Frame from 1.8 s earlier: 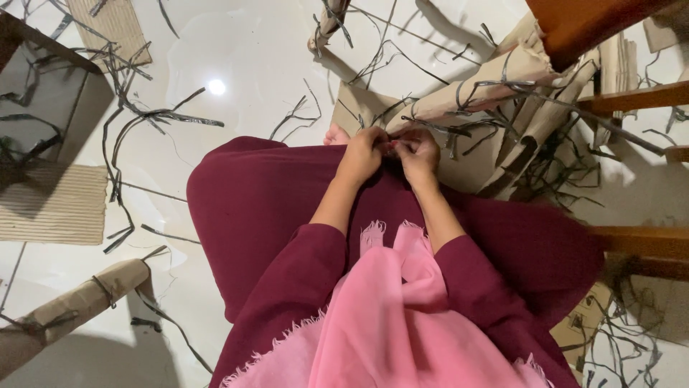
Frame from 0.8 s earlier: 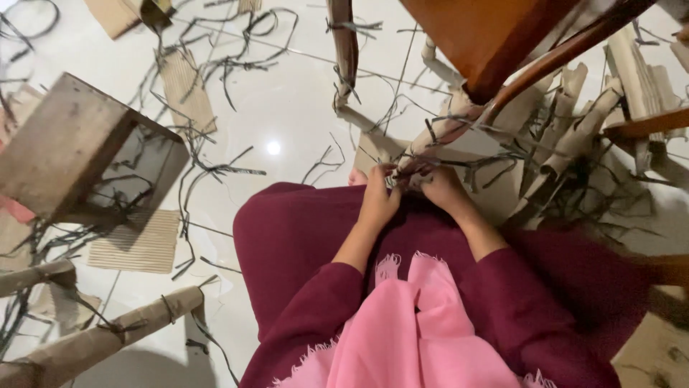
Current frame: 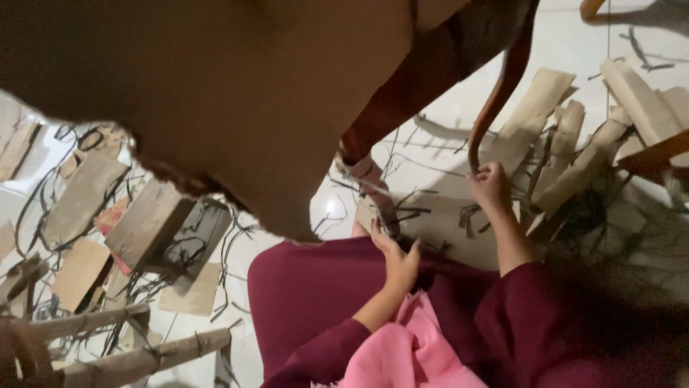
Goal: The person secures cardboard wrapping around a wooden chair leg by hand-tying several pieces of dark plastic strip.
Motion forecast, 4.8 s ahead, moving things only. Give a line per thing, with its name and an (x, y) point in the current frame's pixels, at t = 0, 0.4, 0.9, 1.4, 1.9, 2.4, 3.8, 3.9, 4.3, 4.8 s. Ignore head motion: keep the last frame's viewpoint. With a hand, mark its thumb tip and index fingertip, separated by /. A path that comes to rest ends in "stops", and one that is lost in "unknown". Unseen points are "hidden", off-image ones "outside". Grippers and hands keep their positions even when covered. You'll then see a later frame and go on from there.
wooden chair partly wrapped in cardboard: (398, 92) (419, 84) (429, 109) (484, 109) (476, 81) (455, 82) (411, 63) (417, 64) (441, 74) (434, 84)
left hand: (417, 243)/(375, 219) (396, 209)/(359, 198) (374, 206)/(379, 222) (384, 179)/(391, 183) (380, 134)/(383, 127) (388, 121)/(380, 106) (436, 188)/(435, 161) (441, 188)/(439, 163) (453, 192)/(444, 159) (502, 305)/(526, 280)
right hand: (467, 174)/(480, 173) (467, 128)/(476, 123) (476, 159)/(490, 152) (512, 192)/(531, 190) (488, 191)/(504, 193) (463, 202)/(474, 204) (429, 196)/(440, 194) (433, 202)/(443, 200) (448, 227)/(452, 225) (554, 270)/(558, 271)

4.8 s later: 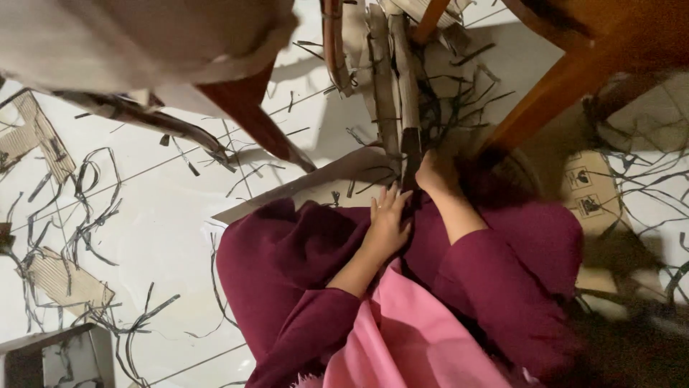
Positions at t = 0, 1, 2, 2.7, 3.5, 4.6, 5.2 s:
wooden chair partly wrapped in cardboard: (205, 75) (205, 75) (205, 75) (205, 75) (260, 56) (238, 54) (267, 24)
curled corrugated cardboard strip: (408, 151) (400, 191) (409, 204) (400, 196) (372, 139) (329, 181) (311, 155)
flat brown cardboard sheet: (318, 185) (318, 185) (318, 185) (318, 185) (318, 185) (320, 196) (304, 193)
left hand: (408, 223)/(411, 191) (408, 213)/(409, 200) (396, 240)/(415, 242) (393, 202)/(391, 189) (316, 179)/(305, 180) (313, 190)/(316, 183) (308, 177)/(313, 169)
right hand: (424, 167)/(427, 164) (434, 161)/(431, 172) (418, 123)/(413, 126) (411, 187)/(399, 169) (340, 158)/(335, 128) (291, 150)/(302, 139) (286, 111)/(309, 113)

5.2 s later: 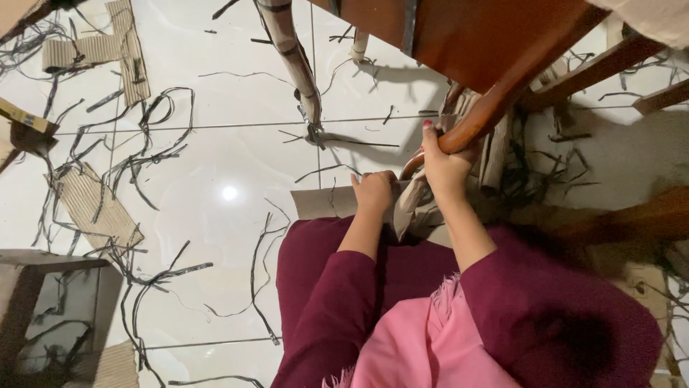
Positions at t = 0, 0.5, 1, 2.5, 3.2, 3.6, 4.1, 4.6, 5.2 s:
wooden chair partly wrapped in cardboard: (452, 38) (495, 29) (498, 40) (502, 37) (464, 47) (448, 41) stops
curled corrugated cardboard strip: (431, 172) (437, 154) (443, 141) (455, 127) (439, 176) (505, 161) (503, 203) (495, 198) (419, 158)
flat brown cardboard sheet: (382, 203) (388, 203) (390, 209) (388, 203) (363, 199) stops
left hand: (388, 188)/(393, 182) (385, 185)/(388, 185) (386, 188)/(382, 184) (393, 175)/(389, 176) (419, 185)/(413, 172) (427, 178)/(424, 160) (500, 232)/(502, 183) (483, 217)/(481, 206) (402, 148)/(384, 138)
right hand: (428, 123)/(447, 132) (441, 105)/(448, 112) (451, 90)/(457, 94) (456, 80)/(462, 88) (440, 135)/(451, 142) (435, 156)/(461, 145) (439, 190)/(458, 182) (411, 216)/(427, 205) (454, 225)/(467, 209)

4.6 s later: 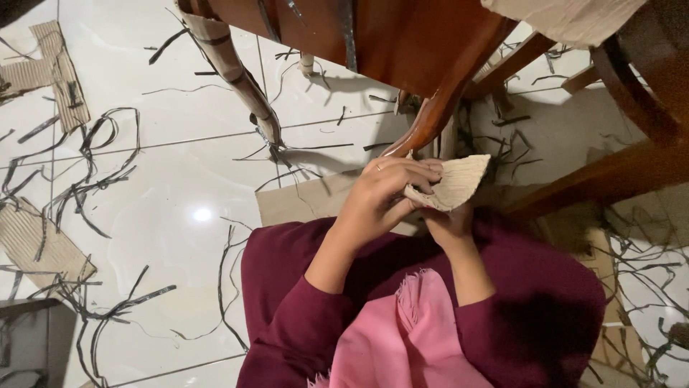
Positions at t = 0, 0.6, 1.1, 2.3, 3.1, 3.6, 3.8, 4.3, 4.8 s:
curled corrugated cardboard strip: (450, 185) (377, 155) (435, 188) (424, 126) (417, 139) (420, 135) (426, 132) stops
dark plastic strip: hidden hidden hidden hidden (415, 211) (447, 189) (460, 182) (496, 136) (465, 123)
left hand: (434, 202)/(431, 192) (355, 147)/(336, 139) (447, 216)/(441, 169) (418, 147)/(414, 133) (416, 157)/(419, 149) (421, 146)/(425, 147) (420, 149)/(429, 149) (421, 147)/(429, 148) (429, 154)/(373, 77)
right hand: (378, 213)/(392, 201) (420, 216)/(430, 199) (451, 199)/(442, 198) (427, 123)/(439, 121) (429, 217)/(424, 208) (450, 189)/(449, 187) (462, 178)/(458, 182) (485, 139)/(493, 111) (477, 83)/(477, 88)

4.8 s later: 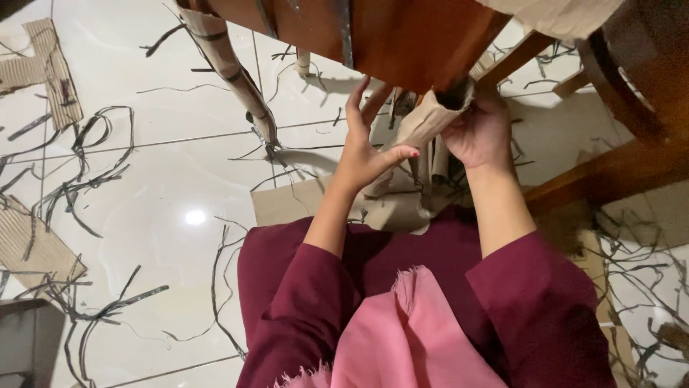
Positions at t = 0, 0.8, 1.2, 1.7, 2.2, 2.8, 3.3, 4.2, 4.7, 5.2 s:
curled corrugated cardboard strip: (418, 129) (417, 128) (416, 127) (396, 144) (384, 160) (408, 136) (421, 120) stops
dark plastic strip: (454, 124) (406, 103) (451, 137) (422, 131) (379, 109) (425, 140) (446, 156) (472, 164) (483, 141) (456, 154)
left hand: (420, 153)/(366, 79) (419, 158)/(392, 100) (419, 144)/(419, 145) (383, 148)/(385, 151) (329, 118)/(348, 133) (449, 191)/(450, 178) (424, 182)/(447, 176) (438, 142)/(452, 137) (440, 122)/(453, 118) (443, 134)/(445, 126)
right hand: (466, 85)/(466, 90) (483, 96)/(467, 86) (426, 123)/(451, 129) (417, 118)/(440, 131) (423, 107)/(438, 138) (414, 124)/(428, 138) (451, 129)/(438, 142) (456, 165)/(487, 150) (484, 148)/(519, 135) (508, 205)/(530, 141)

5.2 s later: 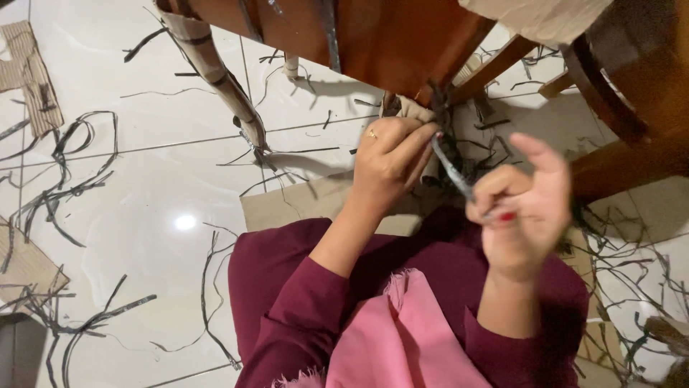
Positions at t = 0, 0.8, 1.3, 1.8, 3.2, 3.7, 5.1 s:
dark plastic strip: (444, 156) (412, 135) (426, 145) (434, 140) (413, 135) (400, 127) (421, 136)
left hand: (431, 136)/(432, 128) (410, 128)/(417, 127) (420, 151)/(426, 160) (419, 146)/(426, 156) (366, 118)/(362, 124) (384, 127)/(377, 114) (415, 142)/(419, 139)
right hand: (496, 207)/(516, 142) (424, 148)/(421, 145) (429, 138)/(449, 132) (446, 143)/(451, 127) (468, 140)/(449, 147) (427, 120)/(434, 125) (405, 142)/(433, 127)

